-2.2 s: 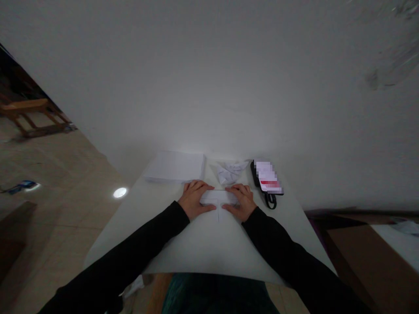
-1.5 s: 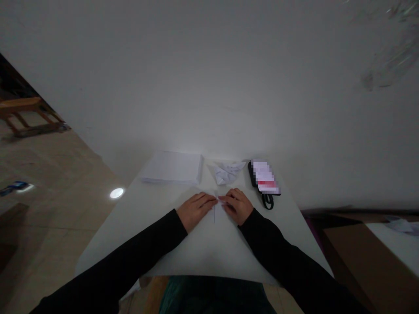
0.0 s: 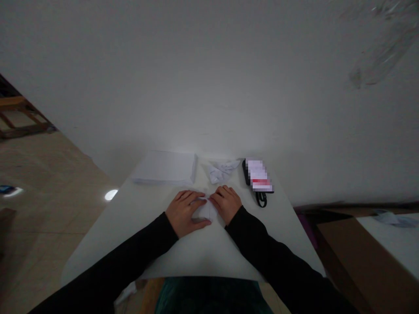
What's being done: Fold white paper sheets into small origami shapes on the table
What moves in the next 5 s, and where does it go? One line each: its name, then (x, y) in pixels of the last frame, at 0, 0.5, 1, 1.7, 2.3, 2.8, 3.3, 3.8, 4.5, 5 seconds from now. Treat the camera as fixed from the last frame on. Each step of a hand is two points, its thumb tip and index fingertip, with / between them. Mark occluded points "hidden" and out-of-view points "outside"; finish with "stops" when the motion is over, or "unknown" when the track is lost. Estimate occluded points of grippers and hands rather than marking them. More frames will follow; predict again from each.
folded white paper sheet: (208, 209) (205, 214) (212, 209) (213, 208) (208, 212) (208, 206) (208, 211) (209, 209) (213, 184) (212, 213)
left hand: (209, 224)/(209, 204) (208, 223)/(205, 213) (207, 223)/(214, 204) (207, 222)/(212, 200) (209, 222)/(212, 200) (205, 220)/(200, 201) (209, 223)/(209, 202) (209, 228)/(211, 203) (212, 188)/(210, 185) (209, 206)/(208, 201)
right hand: (211, 199)/(212, 200) (210, 208)/(206, 205) (221, 210)/(216, 202) (225, 202)/(222, 201) (213, 212)/(207, 201) (227, 209)/(222, 198) (211, 222)/(210, 205) (216, 213)/(212, 206) (218, 190)/(219, 187) (218, 208)/(215, 200)

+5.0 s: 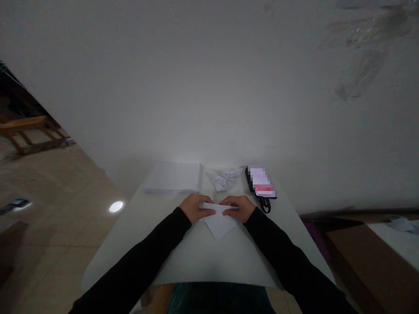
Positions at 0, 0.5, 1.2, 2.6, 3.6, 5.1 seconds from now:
folded white paper sheet: (219, 219) (219, 214) (218, 218) (207, 216) (202, 214) (208, 197)
left hand: (215, 213)/(215, 208) (220, 227)/(220, 196) (219, 226)/(221, 210) (210, 225)/(210, 206) (198, 198)/(198, 198) (203, 198)/(199, 195)
right hand: (224, 214)/(221, 207) (227, 208)/(224, 205) (227, 213)/(223, 214) (211, 214)/(211, 201) (203, 210)/(204, 211) (216, 198)/(218, 190)

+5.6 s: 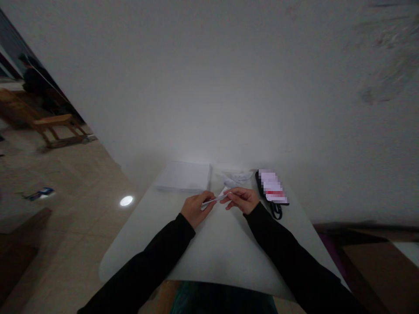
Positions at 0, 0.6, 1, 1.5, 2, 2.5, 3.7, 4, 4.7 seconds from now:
folded white paper sheet: (216, 199) (216, 193) (212, 194) (213, 192) (213, 192) (214, 194) (224, 193) (224, 194) (222, 196)
left hand: (214, 203)/(214, 200) (207, 196)/(213, 196) (208, 198)/(214, 199) (206, 190)/(213, 186) (219, 199)/(217, 189) (219, 201)/(218, 191) (209, 197)/(209, 195) (209, 196)/(206, 194) (207, 195)/(210, 198)
right hand: (230, 196)/(225, 194) (225, 202)/(224, 197) (226, 199)/(227, 197) (225, 196)/(227, 196) (228, 194)/(238, 184) (226, 196)/(226, 197) (238, 186)/(238, 185) (238, 185)/(240, 184) (233, 193)/(233, 187)

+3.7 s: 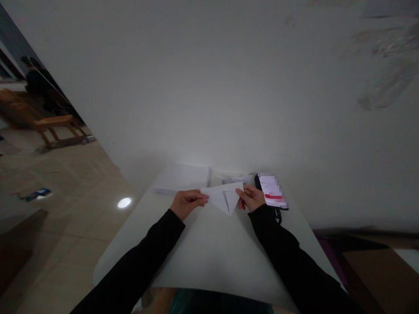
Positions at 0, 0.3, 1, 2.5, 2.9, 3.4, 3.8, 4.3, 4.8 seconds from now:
folded white paper sheet: (223, 196) (223, 197) (221, 199) (219, 188) (217, 187) (212, 193) (214, 194) stops
left hand: (207, 200)/(208, 198) (207, 199)/(205, 198) (205, 198)/(209, 201) (206, 191)/(200, 189) (199, 184)/(195, 182) (217, 193)/(227, 199) (217, 193)/(226, 191) (217, 194)/(227, 196) (215, 193)/(220, 214)
right hand: (237, 189)/(237, 189) (237, 189)/(239, 187) (232, 197)/(232, 191) (233, 192)/(240, 190) (224, 199)/(229, 194) (224, 200)/(226, 196) (232, 187)/(221, 204) (227, 191)/(223, 210) (226, 199)/(225, 209)

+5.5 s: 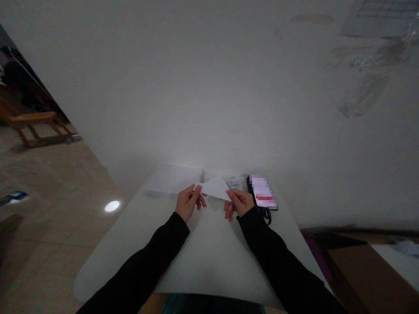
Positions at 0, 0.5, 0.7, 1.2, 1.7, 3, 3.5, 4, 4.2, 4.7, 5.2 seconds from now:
folded white paper sheet: (215, 188) (216, 189) (217, 190) (217, 190) (218, 188) (216, 192) (216, 191) (218, 190) (217, 191) (211, 191) (205, 196)
left hand: (202, 188)/(207, 193) (203, 189)/(204, 183) (204, 189)/(205, 184) (205, 189)/(206, 188) (205, 189)/(205, 187) (208, 194)/(206, 203) (207, 194)/(205, 205) (207, 192)/(208, 200) (206, 193)/(209, 195) (197, 188)/(194, 181) (211, 199)/(210, 189)
right hand: (227, 192)/(224, 198) (224, 191)/(226, 199) (225, 192)/(227, 199) (228, 190)/(226, 196) (230, 191)/(227, 191) (230, 191)/(226, 192) (230, 191)/(225, 193) (230, 191)/(225, 191) (229, 192)/(225, 193) (223, 196)/(218, 196) (216, 204)/(215, 208)

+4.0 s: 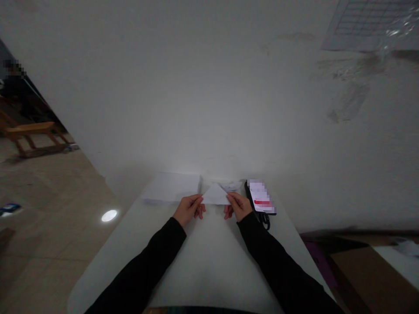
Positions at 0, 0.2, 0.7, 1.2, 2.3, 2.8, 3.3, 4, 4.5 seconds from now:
folded white paper sheet: (215, 196) (214, 197) (209, 198) (203, 202) (206, 202) (216, 209) (211, 210) (209, 202) (214, 205)
left hand: (205, 198)/(206, 206) (204, 200)/(207, 201) (195, 195)/(192, 188) (208, 205)/(207, 195) (206, 201)/(210, 197) (218, 217)/(217, 198) (205, 204)/(212, 198) (213, 210)/(205, 191) (210, 206)/(203, 191)
right hand: (228, 197)/(223, 197) (226, 197)/(223, 198) (220, 202)/(216, 202) (214, 210)/(213, 214) (213, 213)/(210, 209) (217, 213)/(217, 216) (221, 207)/(215, 201) (225, 209)/(218, 201) (225, 201)/(227, 206)

